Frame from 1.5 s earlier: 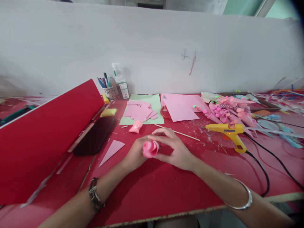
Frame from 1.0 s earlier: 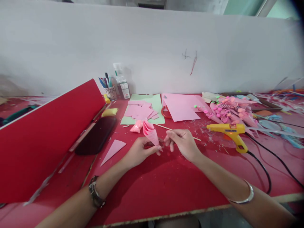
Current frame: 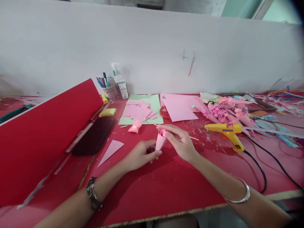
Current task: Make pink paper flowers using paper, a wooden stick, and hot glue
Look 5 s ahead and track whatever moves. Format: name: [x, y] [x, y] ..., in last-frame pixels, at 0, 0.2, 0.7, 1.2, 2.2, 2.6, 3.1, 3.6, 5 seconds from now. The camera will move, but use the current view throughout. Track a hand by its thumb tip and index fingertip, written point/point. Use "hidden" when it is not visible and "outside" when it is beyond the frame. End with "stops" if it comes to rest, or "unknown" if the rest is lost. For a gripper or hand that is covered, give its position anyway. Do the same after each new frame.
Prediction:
rolled pink paper cone flower: [161, 139] [157, 134] [163, 141] [161, 135] [163, 133] [161, 131] [154, 147] [154, 156] [152, 140]
left hand: [163, 151]/[160, 155] [159, 146]/[159, 146] [159, 150]/[159, 151] [162, 151]/[161, 158] [162, 152]/[162, 160] [162, 152]/[160, 151] [162, 156]/[165, 143] [165, 165]/[170, 150] [158, 148]/[159, 144]
right hand: [167, 132]/[159, 124] [164, 138]/[164, 116] [157, 152]/[153, 140] [157, 149]/[153, 142] [158, 147]/[156, 148] [158, 145]/[157, 144] [155, 154]/[154, 148] [156, 155]/[151, 151] [156, 149]/[154, 152]

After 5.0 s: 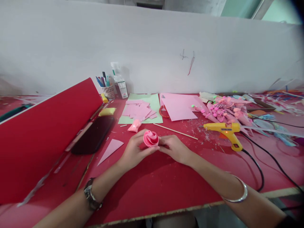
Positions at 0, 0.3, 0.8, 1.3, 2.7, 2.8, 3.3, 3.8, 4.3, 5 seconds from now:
rolled pink paper cone flower: [151, 139] [153, 135] [149, 132] [150, 133] [155, 131] [153, 131] [150, 132] stops
left hand: [157, 147]/[159, 143] [158, 147]/[158, 143] [157, 144]/[159, 143] [156, 143]/[157, 144] [150, 140]/[155, 137] [149, 140]/[154, 140] [152, 141]/[152, 140] [151, 139]/[152, 139] [153, 143]/[157, 135] [150, 138]/[153, 139]
right hand: [155, 148]/[153, 151] [155, 148]/[157, 154] [154, 149]/[155, 154] [154, 150]/[155, 155] [156, 149]/[149, 156] [157, 151]/[151, 161] [153, 153]/[151, 153] [153, 152]/[155, 158] stops

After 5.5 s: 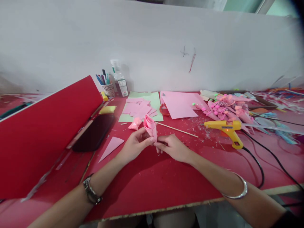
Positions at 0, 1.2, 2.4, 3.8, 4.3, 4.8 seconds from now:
rolled pink paper cone flower: [151, 129] [145, 127] [144, 131] [148, 130] [149, 134] [142, 138]
left hand: [155, 139]/[156, 139] [155, 139]/[157, 140] [151, 136]/[147, 145] [153, 137]/[151, 143] [154, 138]/[153, 133] [156, 144]/[150, 142]
right hand: [155, 144]/[156, 151] [154, 145]/[153, 153] [154, 147]/[157, 156] [156, 143]/[154, 150] [152, 154]/[153, 156] [153, 158]/[151, 161]

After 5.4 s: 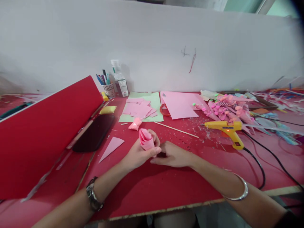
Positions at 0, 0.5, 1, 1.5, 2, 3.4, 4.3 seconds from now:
rolled pink paper cone flower: [147, 140] [146, 140] [146, 141] [147, 145] [154, 145] [151, 147] [163, 141]
left hand: [162, 150]/[154, 144] [158, 146]/[156, 146] [159, 146]/[160, 147] [162, 148]/[160, 145] [158, 145]/[158, 144] [159, 148]/[160, 147] [159, 145]/[159, 149]
right hand: [152, 163]/[155, 164] [152, 160]/[153, 164] [152, 160]/[155, 164] [155, 149]/[153, 148] [158, 147]/[152, 130] [154, 155]/[150, 137] [156, 148]/[153, 143]

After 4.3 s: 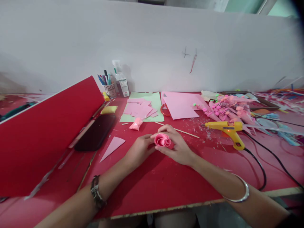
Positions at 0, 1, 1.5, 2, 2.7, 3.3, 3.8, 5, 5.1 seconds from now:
rolled pink paper cone flower: [163, 141] [166, 131] [162, 128] [162, 127] [158, 134] [163, 123] [155, 130] hidden hidden
small plastic bag of pink clay: [136, 124] [136, 124] [136, 124] [136, 124] [136, 124] [136, 124] [134, 126] [151, 140] [152, 140]
left hand: [159, 145]/[159, 149] [163, 150]/[162, 155] [163, 148]/[163, 156] [163, 149]/[164, 155] [159, 142]/[158, 143] [140, 126]/[142, 120] [133, 131]/[134, 117] [153, 142]/[153, 128] [154, 141]/[154, 127]
right hand: [156, 148]/[154, 142] [158, 142]/[157, 140] [158, 144]/[152, 141] [157, 144]/[153, 142] [154, 150]/[151, 151] [160, 138]/[161, 146] [162, 139]/[170, 145] [156, 143]/[151, 136] [156, 144]/[150, 137]

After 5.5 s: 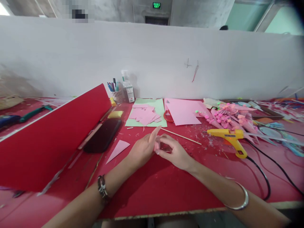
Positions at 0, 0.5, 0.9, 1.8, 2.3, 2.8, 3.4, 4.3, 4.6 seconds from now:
small plastic bag of pink clay: [157, 146] [157, 150] [141, 132] [152, 139] [147, 136] [140, 132] [137, 138] stops
small piece of pink clay: hidden hidden [167, 144] [163, 146] [174, 136] [166, 143] hidden hidden hidden
left hand: [155, 146]/[160, 129] [155, 144]/[159, 129] [138, 135]/[141, 122] [154, 141]/[152, 131] [143, 137]/[146, 127] [140, 134]/[137, 121] [150, 131]/[150, 121] [145, 187]/[160, 149] [161, 182]/[186, 174]
right hand: [157, 152]/[154, 148] [157, 151]/[155, 153] [171, 136]/[170, 148] [158, 148]/[157, 149] [176, 126]/[180, 139] [164, 142]/[162, 137] [165, 136]/[160, 133] outside/[122, 222] [134, 209]/[136, 146]

